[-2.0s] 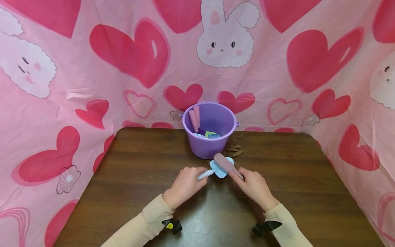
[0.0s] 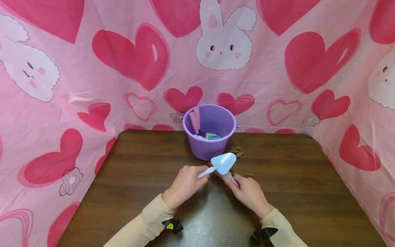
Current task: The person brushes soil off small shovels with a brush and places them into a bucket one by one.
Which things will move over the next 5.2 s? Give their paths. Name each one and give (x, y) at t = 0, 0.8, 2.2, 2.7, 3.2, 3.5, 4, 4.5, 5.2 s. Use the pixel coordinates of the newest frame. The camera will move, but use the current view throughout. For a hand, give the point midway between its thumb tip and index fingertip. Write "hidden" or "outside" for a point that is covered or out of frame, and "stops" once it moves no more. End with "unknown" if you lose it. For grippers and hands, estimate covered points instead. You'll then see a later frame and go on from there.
light blue toy shovel: (219, 165) (220, 165) (218, 166) (220, 164) (222, 166) (220, 168) (220, 165) (211, 135) (208, 137)
pink scrub brush: (228, 178) (233, 176) (240, 168) (236, 173) (238, 173) (239, 172) (244, 165) (244, 168) (244, 170)
left hand: (209, 176) (209, 177) (206, 178) (209, 176) (211, 176) (209, 179) (207, 174) (198, 144) (204, 135)
right hand: (232, 186) (235, 183) (243, 179) (239, 182) (240, 181) (240, 181) (248, 178) (250, 182) (250, 185)

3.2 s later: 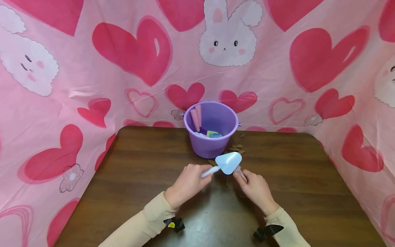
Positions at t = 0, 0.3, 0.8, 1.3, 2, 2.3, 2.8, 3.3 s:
light blue toy shovel: (223, 165) (222, 167) (222, 163) (213, 133) (210, 135) (208, 137) (202, 134) (202, 134)
pink scrub brush: (239, 172) (240, 171) (246, 164) (246, 167) (245, 169) (244, 171) (248, 169) (277, 176)
left hand: (213, 175) (210, 178) (208, 173) (200, 142) (206, 133) (205, 137) (198, 157) (192, 171)
right hand: (241, 180) (241, 180) (250, 177) (251, 181) (251, 184) (250, 185) (254, 183) (283, 187)

